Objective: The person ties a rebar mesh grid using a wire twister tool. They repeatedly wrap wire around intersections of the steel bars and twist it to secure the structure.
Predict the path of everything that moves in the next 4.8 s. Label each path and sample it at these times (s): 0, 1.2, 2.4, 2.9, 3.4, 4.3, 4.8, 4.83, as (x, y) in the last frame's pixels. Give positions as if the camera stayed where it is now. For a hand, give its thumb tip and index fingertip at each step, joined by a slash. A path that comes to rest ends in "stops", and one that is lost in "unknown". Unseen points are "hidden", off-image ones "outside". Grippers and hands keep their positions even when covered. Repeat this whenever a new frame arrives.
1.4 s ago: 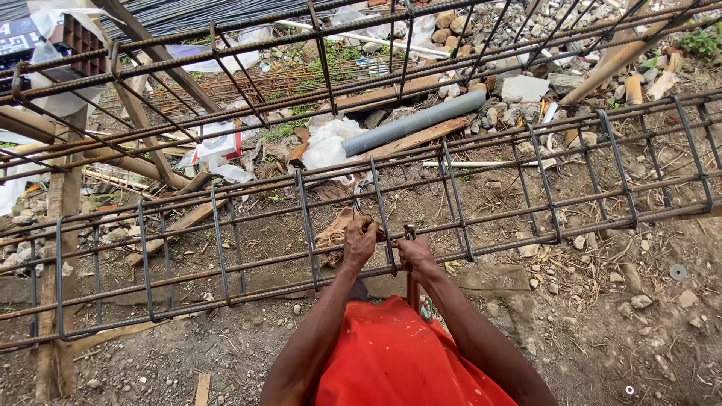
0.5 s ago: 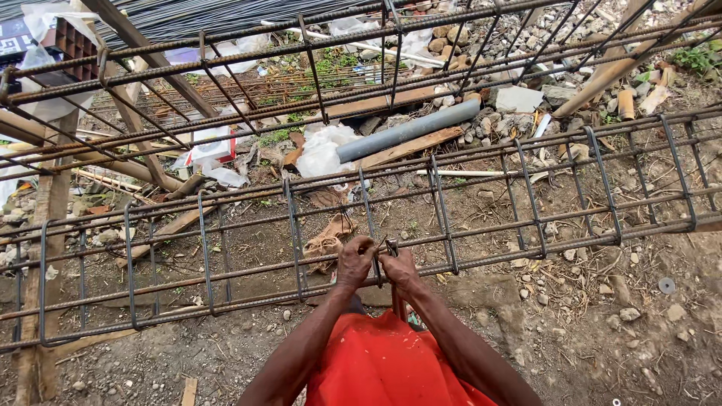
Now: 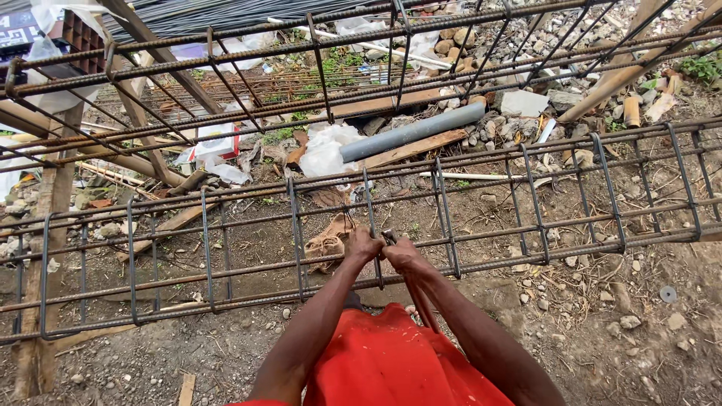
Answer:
red-handled tying pincers: (408, 277) (409, 264) (408, 266) (406, 274) (402, 272) (407, 277) (383, 230) (382, 230)
thin black tie wire: (375, 236) (372, 234) (375, 235) (377, 238) (374, 245) (373, 252) (372, 237) (372, 237)
right hand: (387, 256)/(387, 255) (375, 237)/(378, 243) (381, 249)/(384, 244) (382, 252)/(377, 249) (376, 260)/(376, 262) (377, 263)/(377, 264) (369, 233)/(375, 230) (371, 233)/(378, 230)

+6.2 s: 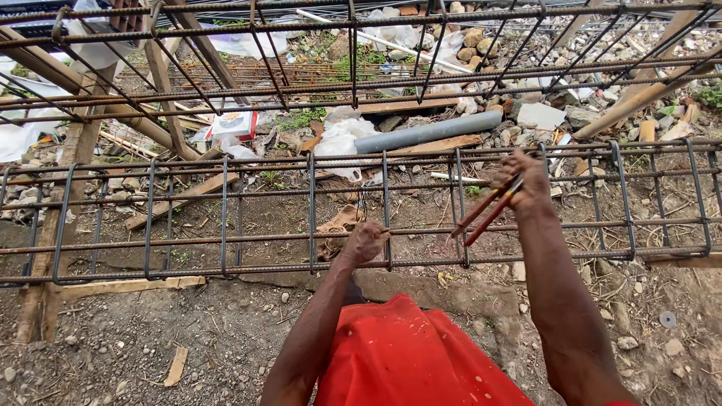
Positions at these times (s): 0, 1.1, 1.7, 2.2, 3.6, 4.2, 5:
red-handled tying pincers: (494, 203) (449, 241) (438, 216) (434, 238) (448, 237) stops
thin black tie wire: (390, 226) (396, 192) (395, 188) (395, 218) hidden hidden hidden
left hand: (385, 234)/(386, 236) (389, 218)/(390, 227) (386, 216)/(387, 217) (400, 229)/(412, 225) (434, 242)/(442, 229) (453, 237)/(452, 228) (448, 244)/(448, 231)
right hand: (517, 149)/(506, 157) (464, 255)/(446, 248) (442, 228)/(432, 223) (436, 253)/(440, 247) (442, 270)/(453, 228) (453, 247)/(464, 250) (466, 252)/(473, 236)

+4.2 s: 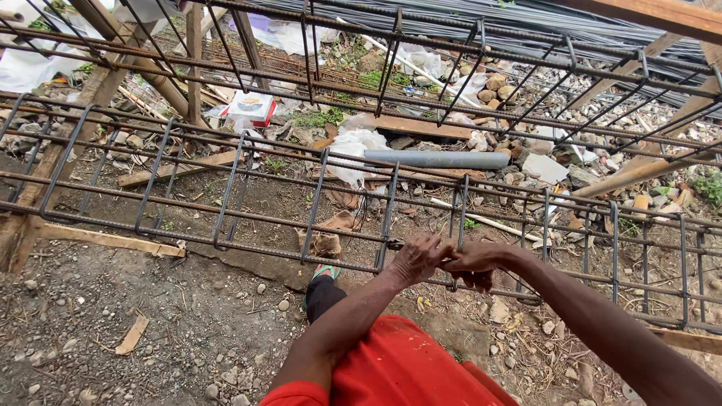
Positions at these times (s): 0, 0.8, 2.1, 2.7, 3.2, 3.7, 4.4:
red-handled tying pincers: (440, 255) (441, 256) (418, 237) (453, 220) (416, 216) (417, 222) (427, 211)
thin black tie wire: hidden hidden (394, 201) (389, 198) (385, 195) (400, 187) (426, 223)
left hand: (446, 256)/(447, 248) (439, 264)/(442, 251) (399, 208)/(398, 211) (373, 189)/(377, 189) (373, 186)/(377, 186) (402, 151)/(408, 162) (405, 155)/(403, 170)
right hand: (445, 266)/(454, 272) (456, 274)/(465, 261) (418, 273)/(426, 260) (428, 242)/(434, 231) (406, 210)/(403, 213) (404, 201)/(397, 205) (421, 210)/(413, 200)

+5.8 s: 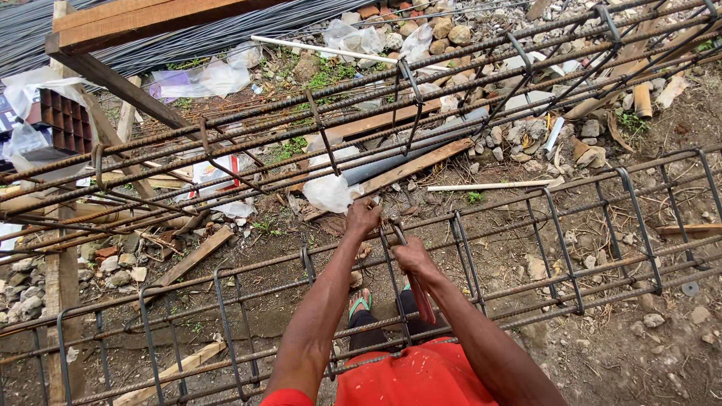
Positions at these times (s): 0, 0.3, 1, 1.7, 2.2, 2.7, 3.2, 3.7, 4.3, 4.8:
red-handled tying pincers: (413, 272) (411, 271) (412, 255) stops
left hand: (382, 212)/(382, 214) (383, 208)/(382, 211) (375, 244)/(378, 240) (378, 247)/(378, 250) (373, 245)/(378, 241) (377, 242)/(372, 236) (375, 241)/(372, 238) (378, 241)/(371, 240) (373, 240)/(372, 239) (375, 237)/(382, 208)
right hand: (397, 250)/(395, 247) (392, 251)/(389, 244) (391, 238)/(392, 237) stops

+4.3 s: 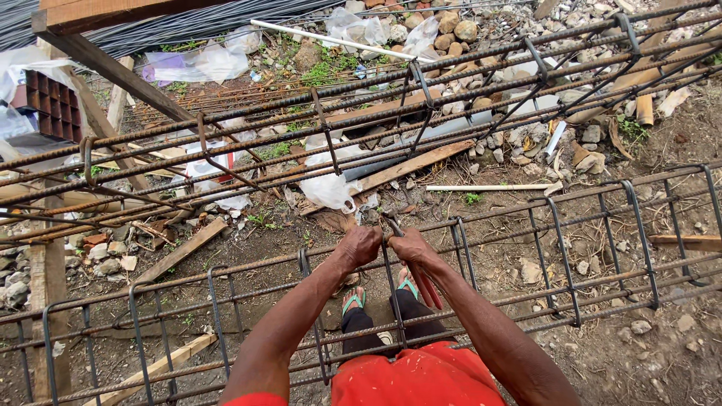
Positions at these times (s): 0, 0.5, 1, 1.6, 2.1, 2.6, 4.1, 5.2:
red-handled tying pincers: (413, 262) (413, 263) (413, 256) (416, 251) (404, 218) (416, 233) (419, 200) (411, 199)
thin black tie wire: (384, 231) (382, 230) (378, 231) (380, 228) (385, 229) (385, 234) (382, 210) (378, 216)
left hand: (373, 244)/(372, 243) (376, 242)/(383, 212) (380, 234)/(370, 233) (375, 231)/(375, 232) (388, 240)/(384, 235) (386, 237)/(385, 236) (375, 227)/(374, 226) (378, 226)/(378, 227)
right hand: (393, 244)/(395, 247) (394, 242)/(394, 247) (392, 245)/(392, 247) (387, 236)/(394, 233) (393, 231)/(394, 228) (404, 244)/(412, 244) (447, 196)/(434, 193) (423, 196)/(436, 193)

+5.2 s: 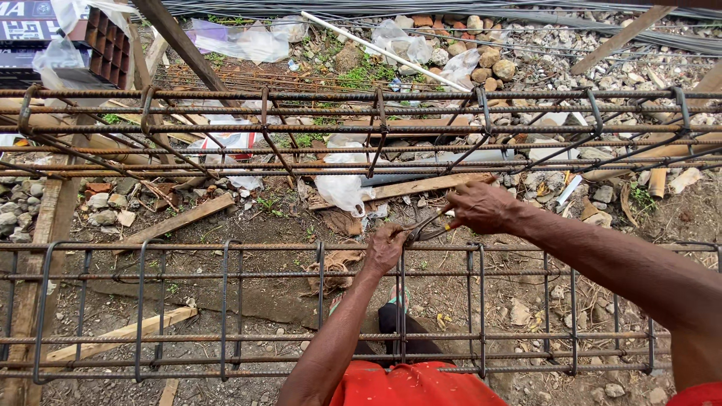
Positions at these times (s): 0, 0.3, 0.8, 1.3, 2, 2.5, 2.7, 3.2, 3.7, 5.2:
red-handled tying pincers: (446, 214) (446, 231) (453, 215) (455, 227) (464, 232) (461, 226) (455, 219) (457, 227) (462, 227) (386, 346)
left hand: (404, 233)/(404, 235) (452, 247)/(441, 227) (446, 230)/(443, 222) (447, 238)/(445, 228) (465, 237)/(459, 222) (467, 237)/(456, 219) (474, 248)/(447, 200) (455, 233)/(455, 227) (460, 237)/(454, 232) (283, 281)/(310, 287)
right hand: (459, 214)/(472, 214) (465, 239)/(468, 237) (482, 216)/(464, 199) (487, 235)/(475, 226) (490, 248)/(501, 245) (480, 229)/(472, 213) (473, 226)/(467, 206) (479, 227)/(487, 223) (483, 221)/(486, 221) (389, 377)/(389, 387)

